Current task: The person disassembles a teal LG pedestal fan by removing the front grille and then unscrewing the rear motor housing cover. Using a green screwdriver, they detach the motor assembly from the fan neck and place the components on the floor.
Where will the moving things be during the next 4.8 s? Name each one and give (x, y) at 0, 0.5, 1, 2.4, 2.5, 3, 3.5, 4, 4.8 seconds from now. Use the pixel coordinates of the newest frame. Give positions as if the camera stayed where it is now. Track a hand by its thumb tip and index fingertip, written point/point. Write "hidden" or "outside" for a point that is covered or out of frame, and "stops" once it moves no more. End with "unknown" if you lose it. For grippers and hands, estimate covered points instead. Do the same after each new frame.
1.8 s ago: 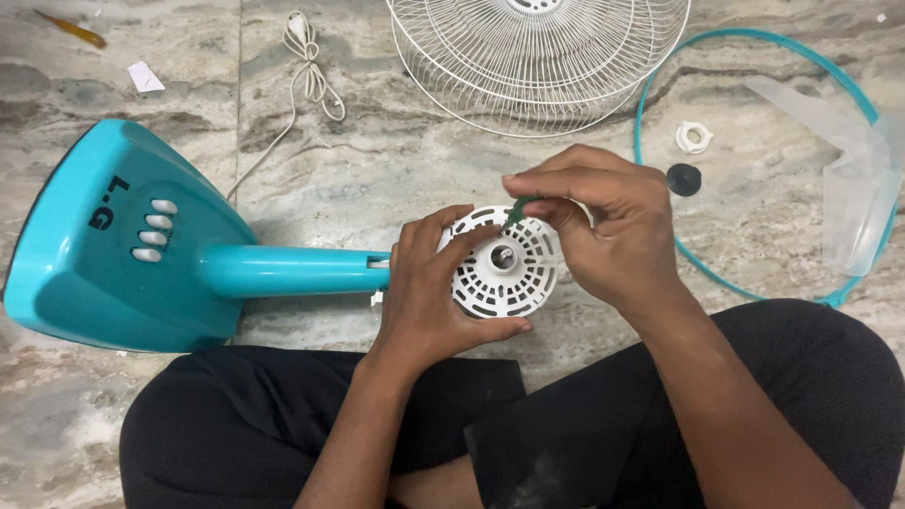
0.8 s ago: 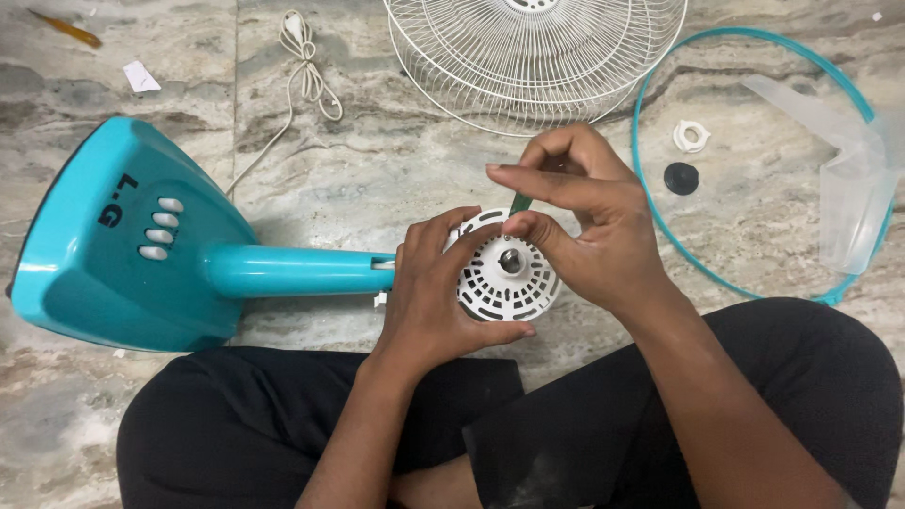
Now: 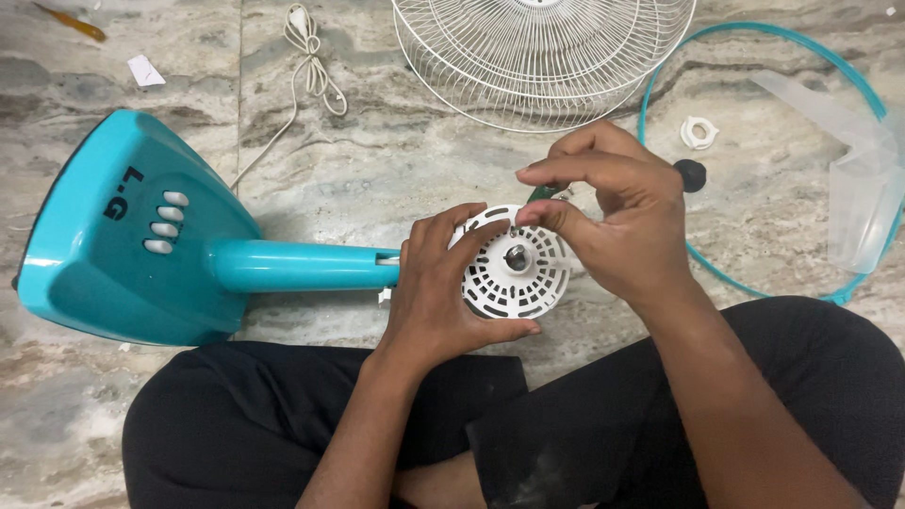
green screwdriver: (539, 197) (536, 191) (537, 194) hidden hidden hidden (595, 180) (600, 171) (600, 174)
small metal screw: hidden hidden hidden hidden hidden (509, 233) (545, 201) (566, 187) (566, 189)
right hand: (514, 208)/(516, 167) (515, 216)/(515, 165) (516, 221)/(507, 162) (513, 238)/(519, 230) (519, 234)/(517, 224) (522, 224)/(518, 222) (543, 189)/(542, 179) (572, 188)/(583, 175) (570, 191)/(584, 186)

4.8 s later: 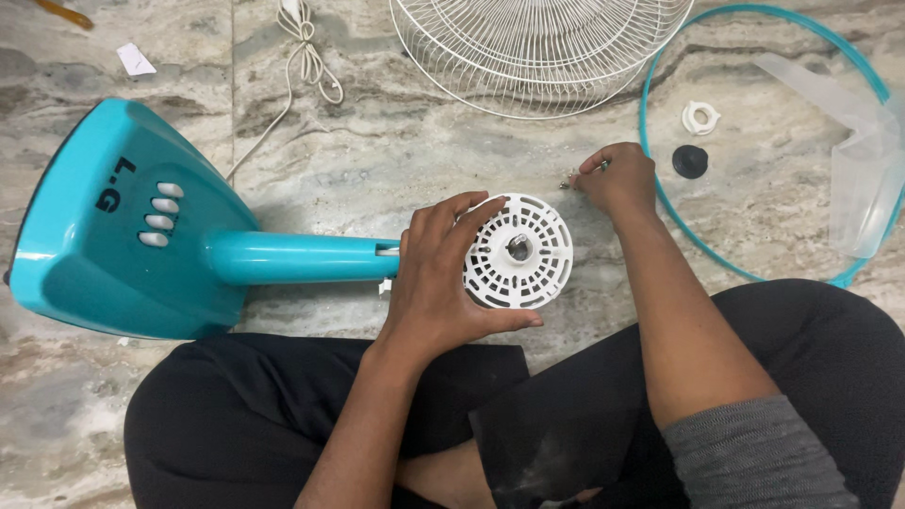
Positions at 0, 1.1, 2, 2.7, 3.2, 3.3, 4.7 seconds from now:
green screwdriver: (602, 165) (598, 165) (593, 160) (628, 162) (609, 242) (611, 245) (573, 227)
white slotted motor cover: (516, 252) (518, 251) (517, 251) (524, 250) (532, 252) (532, 252) (521, 231)
teal fan body with motor: (247, 257) (247, 257) (245, 258) (268, 261) (278, 271) (282, 273) (273, 257)
left hand: (540, 332)/(501, 209) (542, 334)/(504, 210) (543, 334)/(504, 209) (503, 320)/(468, 187) (516, 318)/(477, 204) (518, 317)/(474, 205) (495, 290)/(467, 197)
right hand: (572, 182)/(586, 177) (564, 193)/(587, 169) (562, 183)/(575, 164) (601, 172)/(598, 176) (563, 252)/(576, 242) (560, 251)/(580, 239) (528, 313)/(552, 177)

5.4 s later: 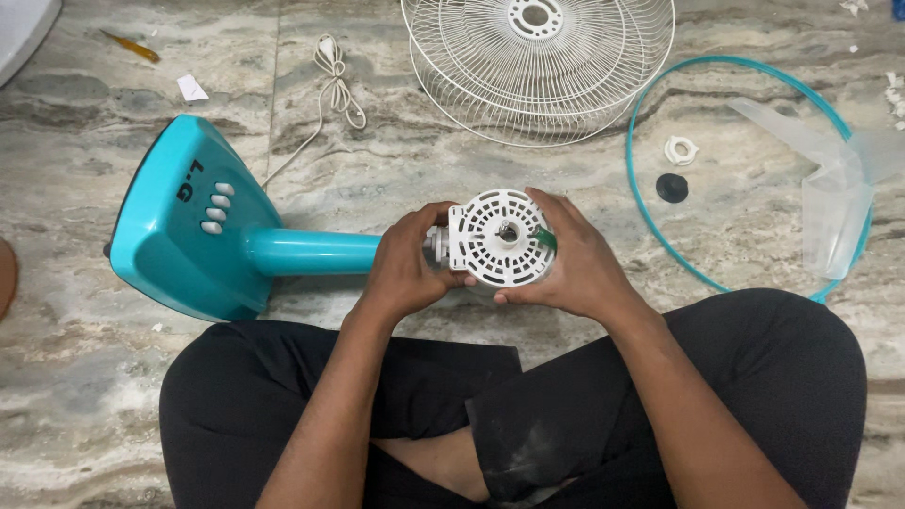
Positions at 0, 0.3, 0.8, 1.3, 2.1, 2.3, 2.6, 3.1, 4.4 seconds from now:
green screwdriver: (546, 239) (508, 208) (488, 211) (482, 215) (483, 213) (480, 214) (488, 192) (456, 191) hidden
left hand: (478, 285)/(457, 209) (473, 292)/(455, 213) (468, 286)/(456, 210) (460, 274)/(454, 218) (459, 273)/(451, 212) (462, 280)/(453, 213) (478, 290)/(452, 207) stops
right hand: (497, 306)/(527, 190) (480, 325)/(489, 187) (466, 289)/(461, 214) (465, 278)/(458, 217) (467, 278)/(457, 220) (454, 296)/(452, 214) (492, 169)/(472, 192) (440, 144)/(460, 215) (459, 124)/(458, 173)

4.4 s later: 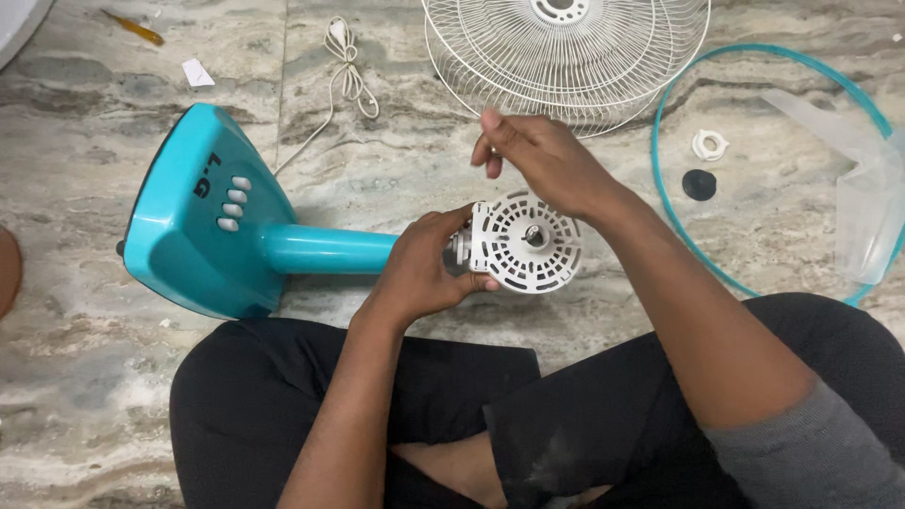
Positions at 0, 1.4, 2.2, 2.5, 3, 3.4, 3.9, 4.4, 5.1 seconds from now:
green screwdriver: hidden (474, 251) (463, 257) (461, 258) (515, 181) (576, 184) (566, 192) (569, 189) (522, 174)
white slotted motor cover: (529, 242) (493, 262) (484, 269) (484, 268) (533, 251) stops
left hand: (503, 294)/(475, 206) (484, 278)/(469, 236) (470, 271)/(468, 242) (472, 267)/(470, 245) (493, 285)/(481, 207) (515, 313)/(486, 210) (537, 317)/(481, 213) (537, 323)/(482, 218) (539, 318)/(485, 221)
right hand: (488, 119)/(482, 169) (497, 288)/(473, 249) (495, 282)/(488, 260) (497, 283)/(494, 266) (477, 201)/(499, 196) (546, 183)/(558, 217) (521, 192)/(560, 225) (528, 184)/(559, 226) (489, 182)/(532, 206)

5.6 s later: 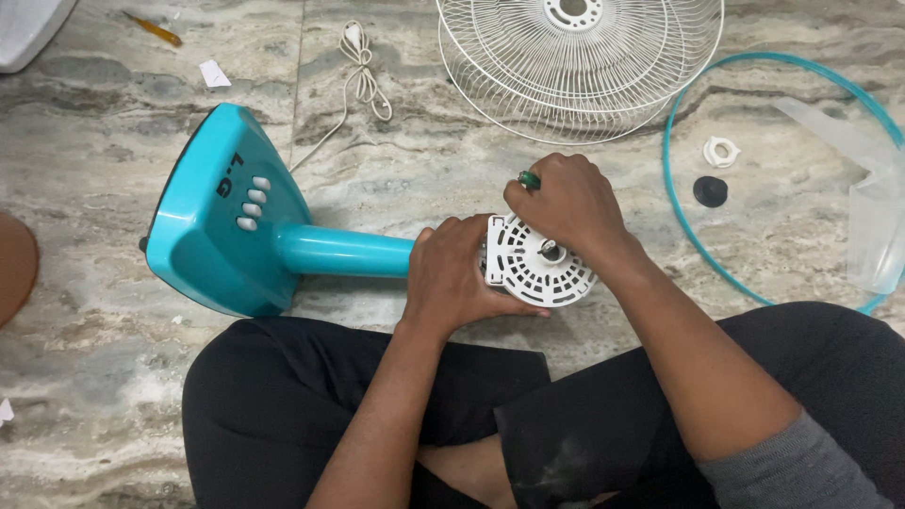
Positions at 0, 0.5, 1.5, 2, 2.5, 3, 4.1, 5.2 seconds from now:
green screwdriver: (530, 181) (541, 175) (589, 191) (612, 254) (630, 270) (614, 272) (605, 254) hidden
left hand: (546, 323)/(498, 239) (549, 316)/(499, 223) (552, 313)/(503, 235) (554, 317)/(495, 200) (557, 308)/(485, 201) (557, 309)/(488, 203) (562, 313)/(488, 207) (572, 311)/(513, 199)
right hand: (515, 185)/(543, 207) (515, 178)/(546, 200) (559, 179)/(581, 226) (597, 190)/(573, 225) (610, 227)/(595, 238) (555, 264)/(575, 258) (559, 325)/(584, 222) (535, 299)/(553, 208)

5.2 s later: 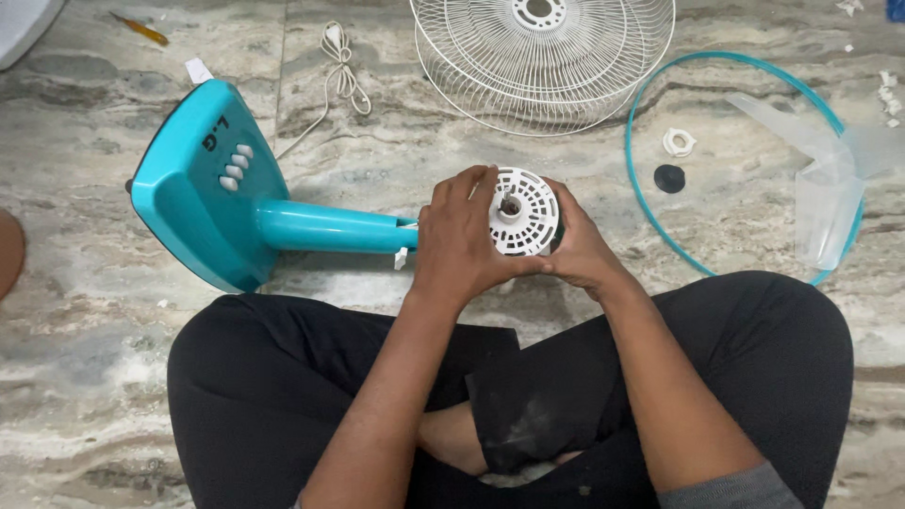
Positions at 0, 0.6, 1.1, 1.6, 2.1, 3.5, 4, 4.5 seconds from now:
green screwdriver: hidden hidden hidden hidden (576, 248) (588, 229) (629, 229) (723, 188)
white slotted motor cover: (512, 212) (515, 215) (518, 215) (518, 217) (520, 226) (527, 211) (563, 202) (651, 166)
teal fan body with motor: (288, 225) (286, 225) (293, 222) (293, 220) (295, 225) (316, 230) stops
left hand: (546, 275)/(490, 170) (541, 286)/(493, 174) (541, 285)/(501, 180) (536, 286)/(503, 180) (518, 305)/(499, 164) (524, 292)/(478, 132) (555, 290)/(502, 116) (644, 245)/(625, 68)
right hand: (512, 266)/(530, 182) (515, 267)/(525, 197) (513, 265)/(531, 201) (517, 264)/(533, 199) (544, 297)/(558, 173) (537, 289)/(549, 162) (572, 289)/(593, 142) (696, 162)/(685, 147)

